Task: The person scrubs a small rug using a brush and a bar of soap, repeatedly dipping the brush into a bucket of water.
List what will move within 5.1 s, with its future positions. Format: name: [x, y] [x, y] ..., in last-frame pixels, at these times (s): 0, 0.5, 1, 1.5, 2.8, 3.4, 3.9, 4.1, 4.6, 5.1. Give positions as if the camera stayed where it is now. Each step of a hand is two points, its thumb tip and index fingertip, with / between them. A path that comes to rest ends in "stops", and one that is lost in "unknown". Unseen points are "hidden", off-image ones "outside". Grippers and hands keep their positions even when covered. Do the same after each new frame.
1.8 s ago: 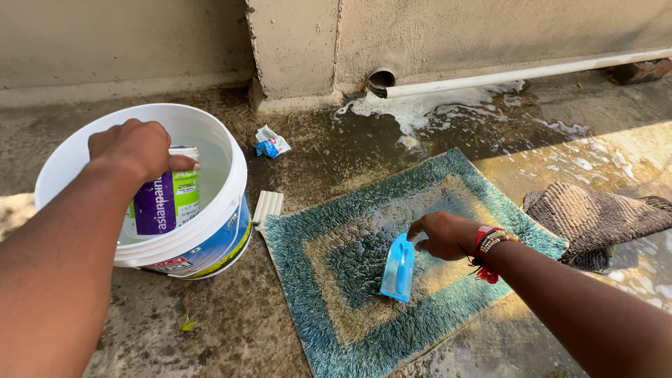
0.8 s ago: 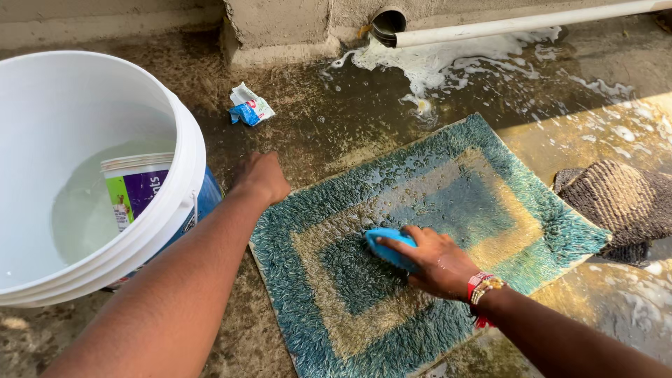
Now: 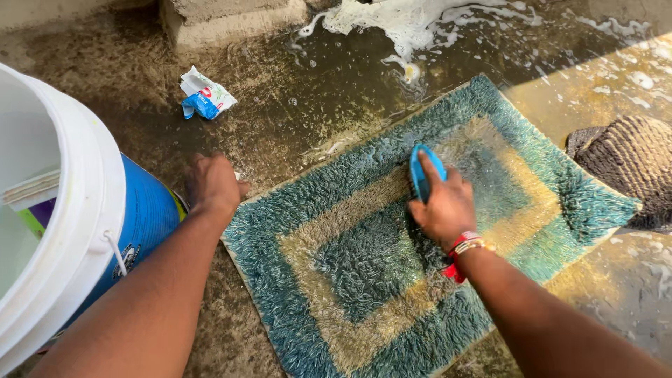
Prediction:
blue scrub brush: [427, 175] [435, 246] [429, 265] [487, 273] stops
white bar of soap: hidden [382, 247] [380, 272] [407, 242] [364, 192] [311, 212] [276, 245] [360, 229] [346, 249] [328, 213]
left hand: [244, 183]/[223, 165] [391, 203]/[374, 192] [355, 223]/[377, 228] [403, 235]/[397, 222] [280, 236]/[263, 210] [279, 234]/[266, 205] [270, 227]/[241, 201] [290, 251]/[269, 215] [293, 308]/[252, 262] [311, 348]/[251, 258]
right hand: [415, 207]/[425, 152] [442, 260]/[447, 222] [448, 283]/[437, 251] [407, 241]/[414, 213] [357, 211]/[356, 186] [301, 246]/[296, 217] [267, 278]/[263, 249] [357, 247]/[347, 222] [349, 259]/[352, 225] [325, 224]/[333, 194]

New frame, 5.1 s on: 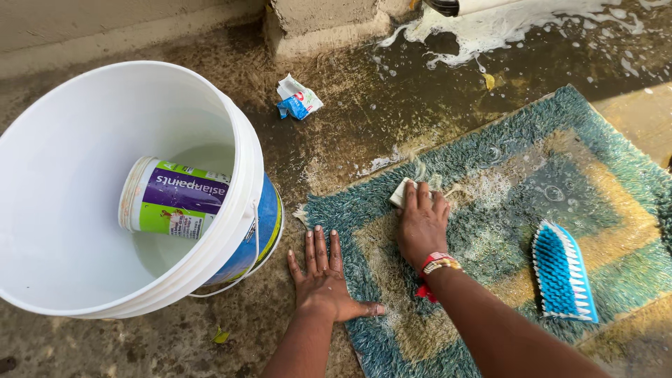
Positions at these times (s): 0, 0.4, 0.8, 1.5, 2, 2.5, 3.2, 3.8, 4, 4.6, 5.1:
white bar of soap: [405, 194] [409, 221] [374, 264] [458, 291] [407, 354] outside [467, 367] [505, 316] [478, 303] [432, 281] [441, 219]
left hand: [382, 313]/[331, 232] [382, 312]/[330, 231] [366, 332]/[332, 233] [367, 326]/[330, 229] [355, 308]/[349, 249] outside/[357, 285] [339, 334]/[357, 275] [352, 329]/[359, 272] [357, 336]/[360, 264] [372, 364]/[361, 257] [391, 349]/[423, 275]
right hand: [396, 208]/[404, 183] [420, 211]/[423, 196] [366, 284]/[352, 261] [450, 310]/[431, 284] [412, 358]/[386, 333] [416, 377]/[388, 340] [459, 356]/[444, 320] [484, 309]/[491, 274] [447, 299]/[462, 267] [403, 296]/[409, 263] [417, 242]/[422, 213]

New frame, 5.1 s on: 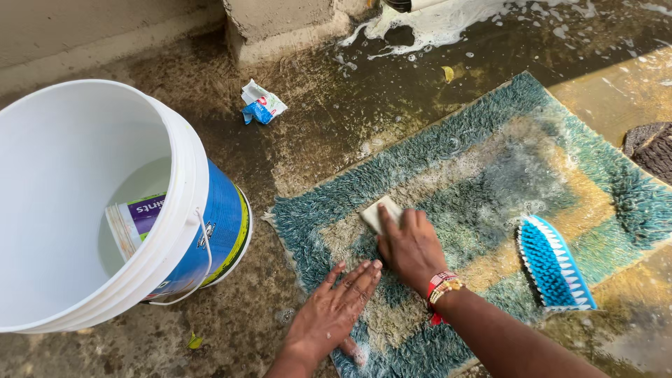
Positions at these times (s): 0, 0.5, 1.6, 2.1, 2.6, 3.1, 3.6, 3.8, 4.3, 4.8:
blue scrub brush: [553, 264] [553, 264] [553, 264] [418, 227] [309, 198] stops
white bar of soap: [381, 215] [360, 180] [430, 245] [430, 245] [469, 233] [498, 225] [466, 230] [480, 226] [552, 214] [490, 159]
teal and beige shaggy rug: [465, 220] [465, 220] [465, 220] [465, 220] [465, 220] [455, 226] [429, 227] [419, 227] stops
left hand: [356, 344]/[381, 269] [387, 271]/[375, 226] [363, 319]/[329, 229] [366, 320]/[326, 232] [370, 323]/[325, 236] [333, 267]/[304, 282] [273, 256]/[274, 240] [276, 237]/[277, 262] [291, 249]/[272, 229] [375, 265]/[352, 225]
right hand: [379, 238]/[383, 209] [364, 207]/[375, 183] [479, 226]/[508, 189] [405, 212]/[418, 200] [389, 231]/[398, 201] [495, 233]/[507, 204] [462, 246]/[460, 218] [468, 238]/[478, 215] [529, 222]/[544, 200] [477, 177]/[482, 153]

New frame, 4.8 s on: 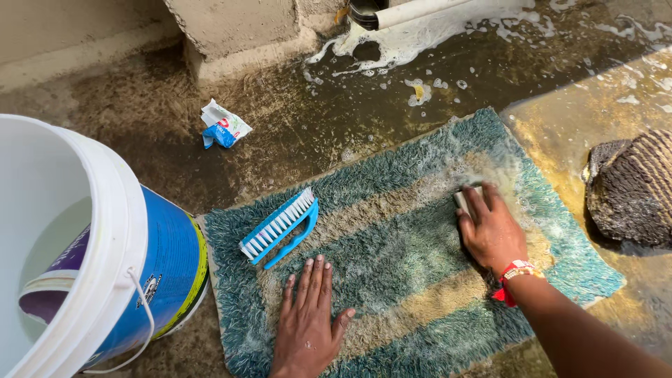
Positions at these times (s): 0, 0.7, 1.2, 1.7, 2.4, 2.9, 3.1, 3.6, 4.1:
white bar of soap: [467, 201] [449, 160] [436, 127] [480, 128] [461, 278] [374, 337] [418, 296] [318, 293] [394, 244]
left hand: [348, 306]/[323, 262] [360, 227]/[332, 204] [365, 232]/[335, 204] [363, 231]/[332, 204] [356, 315]/[321, 270] outside/[304, 301] outside/[304, 299] outside/[305, 303] outside/[307, 298]
right hand: [455, 208]/[459, 182] [441, 171]/[458, 145] [430, 145]/[431, 127] [476, 144]/[481, 120] [470, 288]/[467, 262] [379, 355]/[369, 322] [412, 320]/[402, 288] [313, 333]/[303, 294] [401, 263]/[411, 235]

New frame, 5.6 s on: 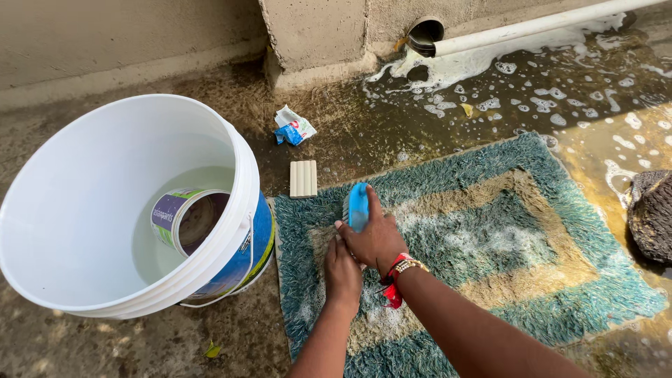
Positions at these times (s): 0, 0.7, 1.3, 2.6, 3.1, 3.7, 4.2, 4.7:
blue scrub brush: [357, 208] [429, 204] [388, 253] [516, 265] [425, 290] [513, 290] [490, 297] [383, 331]
left hand: [337, 234]/[354, 229] [375, 341]/[329, 263] [376, 341]/[328, 263] [325, 342]/[329, 344] outside/[315, 338] outside/[321, 338] outside/[318, 336] outside/[321, 334]
right hand: [343, 228]/[375, 190] [417, 232]/[426, 201] [385, 283]/[381, 257] [506, 292]/[505, 254] [423, 316]/[412, 283] [491, 318]/[485, 280] [484, 328]/[477, 292] [396, 365]/[371, 329]

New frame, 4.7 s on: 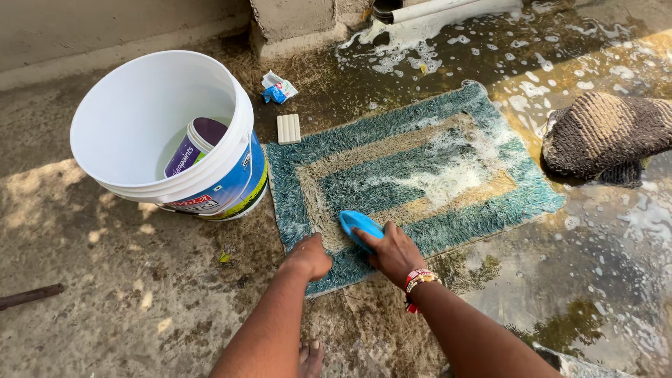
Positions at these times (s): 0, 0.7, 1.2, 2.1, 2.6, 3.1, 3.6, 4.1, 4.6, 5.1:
blue scrub brush: [362, 231] [399, 212] [319, 243] [377, 202] [437, 203] [428, 207] [385, 207] [338, 216] [312, 211] [305, 211]
left hand: [322, 262]/[316, 236] [299, 266]/[310, 241] [300, 304]/[308, 285] [286, 304]/[305, 262] [282, 297]/[304, 258] [294, 295]/[306, 262] [302, 287]/[305, 288] [327, 261]/[296, 222] [318, 243]/[296, 223] [341, 264]/[300, 222]
right hand: [372, 254]/[353, 229] [403, 237]/[418, 204] [331, 267]/[334, 233] [370, 226]/[393, 205] [434, 222]/[455, 206] [424, 228]/[444, 211] [389, 231]/[400, 196] [351, 236]/[335, 202] [330, 229]/[316, 194] [319, 231]/[306, 198]

